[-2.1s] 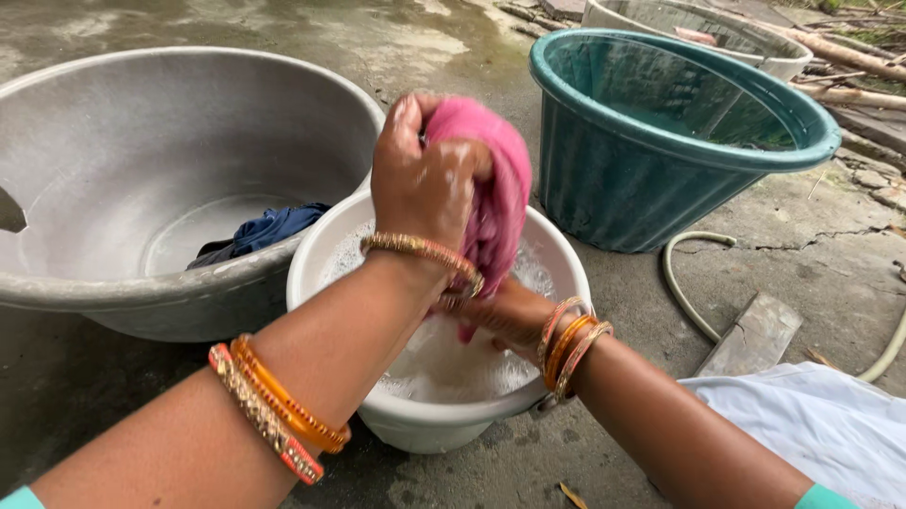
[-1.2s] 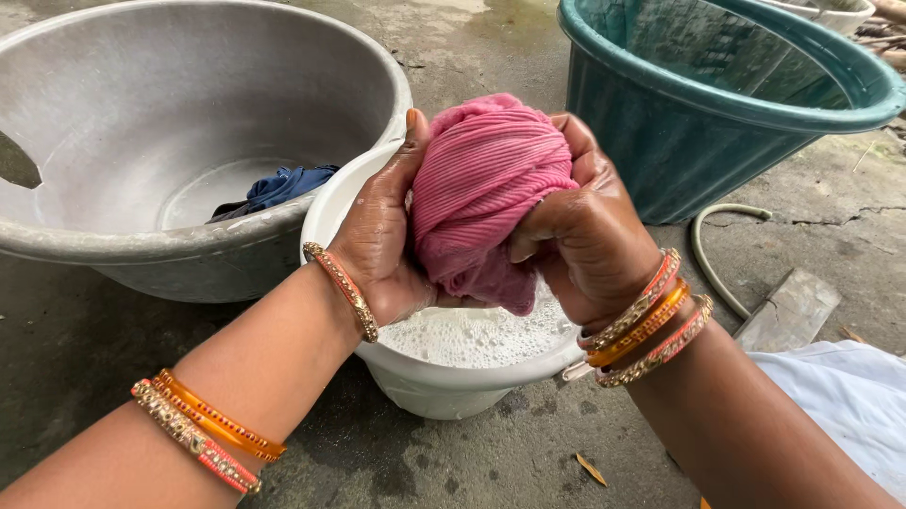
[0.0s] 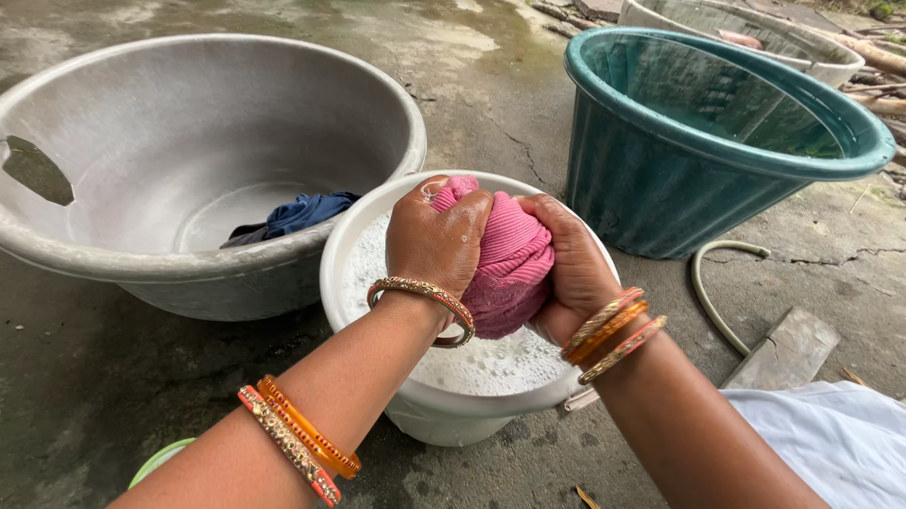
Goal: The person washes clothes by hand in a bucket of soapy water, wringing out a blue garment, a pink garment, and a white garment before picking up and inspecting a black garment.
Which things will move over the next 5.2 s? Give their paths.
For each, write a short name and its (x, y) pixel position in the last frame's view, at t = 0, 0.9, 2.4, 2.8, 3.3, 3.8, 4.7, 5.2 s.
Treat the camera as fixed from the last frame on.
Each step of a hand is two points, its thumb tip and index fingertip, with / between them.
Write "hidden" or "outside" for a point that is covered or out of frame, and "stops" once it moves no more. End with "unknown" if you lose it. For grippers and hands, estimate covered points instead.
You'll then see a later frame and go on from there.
pink ribbed garment: (503, 254) (243, 207) hidden hidden hidden hidden (163, 237) (163, 237)
bluish-white tank top: (835, 441) (835, 441) (835, 441) outside outside (755, 323) (464, 266) (443, 254)
left hand: (485, 196)/(486, 202) (191, 131)/(209, 166) (827, 455)/(745, 417) outside/(730, 472) (847, 358)/(817, 334) unknown
right hand: (528, 192)/(506, 203) (233, 161)/(241, 175) (796, 500)/(809, 463) (834, 482)/(833, 467) outside (856, 157)/(880, 8) (534, 264)/(529, 176) (483, 355)/(452, 292)

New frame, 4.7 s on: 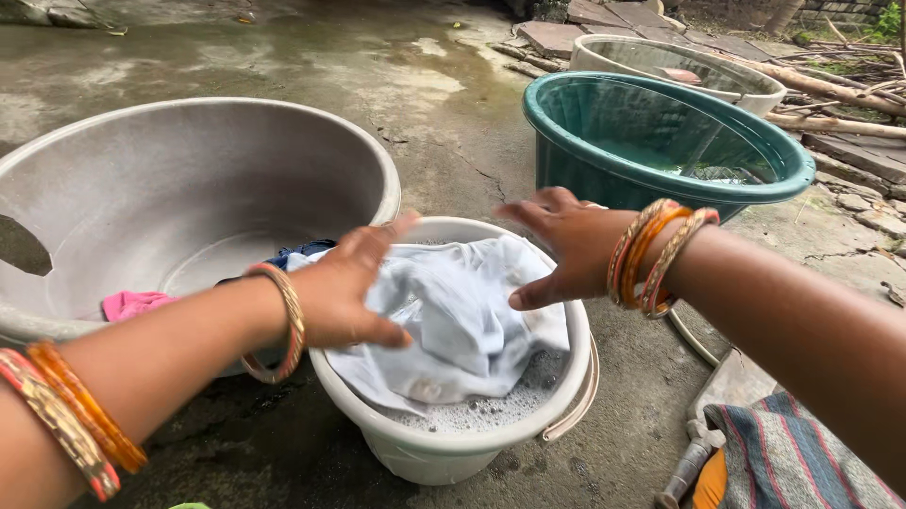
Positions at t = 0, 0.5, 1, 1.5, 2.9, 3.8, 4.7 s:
bluish-white tank top: (446, 314) (427, 298) (446, 326) (479, 326) (483, 318) (480, 266) (465, 256)
left hand: (408, 335)/(407, 210) (419, 410)/(440, 345) (401, 398)/(413, 382) (396, 366)/(408, 318) (468, 394)/(442, 267) (458, 261)/(447, 222) (455, 206)/(469, 220)
right hand: (511, 310)/(501, 224) (471, 395)/(438, 334) (497, 377)/(463, 355) (497, 300)/(467, 276) (499, 279)/(506, 272) (505, 193)/(474, 228) (471, 196)/(465, 225)

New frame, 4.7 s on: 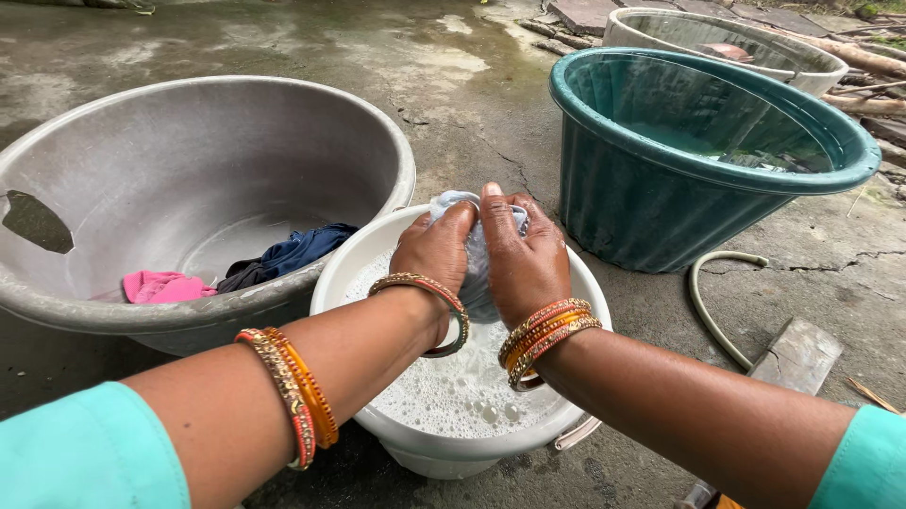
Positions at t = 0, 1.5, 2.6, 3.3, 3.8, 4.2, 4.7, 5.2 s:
bluish-white tank top: (477, 254) (180, 293) stops
grey striped cloth: (777, 475) (777, 475) (777, 475) outside outside outside outside outside
left hand: (469, 198)/(484, 213) (299, 207)/(294, 230) outside/(809, 456) outside outside outside (891, 492)/outside (762, 364)/(842, 314)
right hand: (486, 188)/(479, 219) (311, 199)/(318, 220) outside/(833, 456) outside outside outside outside outside

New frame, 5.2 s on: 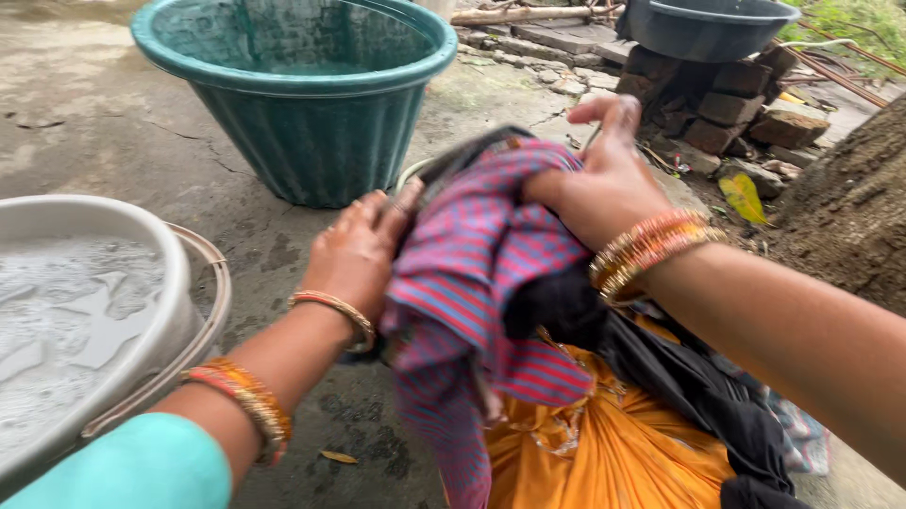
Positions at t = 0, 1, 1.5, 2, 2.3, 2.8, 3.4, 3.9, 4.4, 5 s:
grey striped cloth: (474, 156) (297, 259) stops
purple and pink checked cloth: (474, 283) (313, 404) (305, 434) (164, 238) (52, 254) outside (61, 337) (193, 338) (59, 366) outside
black garment: (644, 353) (480, 416) (441, 384) (451, 330) stops
left hand: (386, 255)/(417, 187) (366, 486)/(377, 401) (299, 336)/(302, 326) outside outside outside outside/(43, 348) (33, 438)/(86, 394) outside outside
right hand: (530, 189)/(578, 117) (565, 362)/(549, 337) (440, 335)/(417, 269) (390, 90)/(388, 70) outside outside (103, 444)/(81, 348) (173, 401)/(149, 355) (44, 318)/outside (127, 396)/(131, 355)

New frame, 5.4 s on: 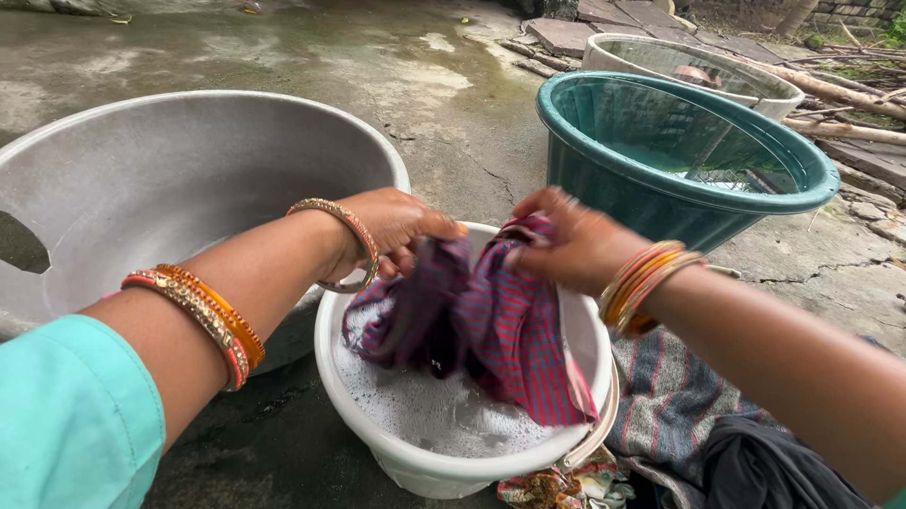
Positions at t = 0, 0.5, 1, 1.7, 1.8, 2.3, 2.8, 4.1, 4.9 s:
purple and pink checked cloth: (474, 318) (476, 353) (457, 335) (512, 178) (512, 159) (477, 194) (479, 231) (470, 260) (234, 264)
left hand: (462, 239)/(448, 254) (410, 398)/(441, 325) (406, 317)/(417, 302) (498, 283)/(462, 225) (501, 242)/(474, 209) (449, 134)/(423, 110) (427, 191)/(418, 189) (468, 187)/(452, 208) (169, 174)/(164, 200)
right hand: (514, 268)/(513, 219) (491, 411)/(464, 334) (492, 341)/(477, 315) (616, 12)/(620, 15) outside (636, 158)/(585, 175) (542, 178)/(508, 179) (481, 201)/(457, 213) (261, 208)/(269, 219)

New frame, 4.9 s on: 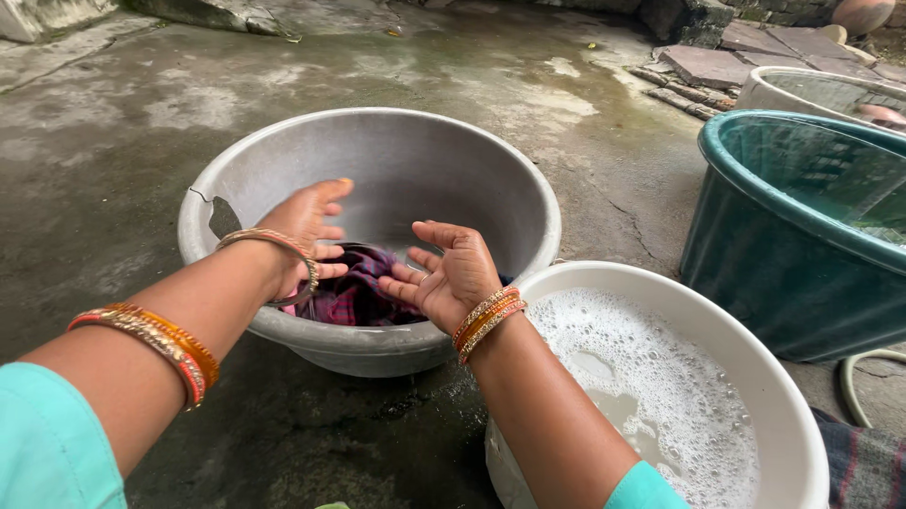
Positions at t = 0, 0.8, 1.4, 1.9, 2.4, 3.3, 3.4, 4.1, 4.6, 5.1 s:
patterned garment with white and teal parts: outside outside outside outside outside (819, 269) (747, 262) (613, 371) (600, 356) (620, 383)
left hand: (349, 189)/(332, 208) (725, 414)/(698, 371) outside outside outside unknown
right hand: (424, 228)/(421, 237) (775, 363)/(701, 350) outside outside outside outside outside (636, 501)/(590, 390) (623, 455)/(590, 405) (649, 353)/(637, 337)

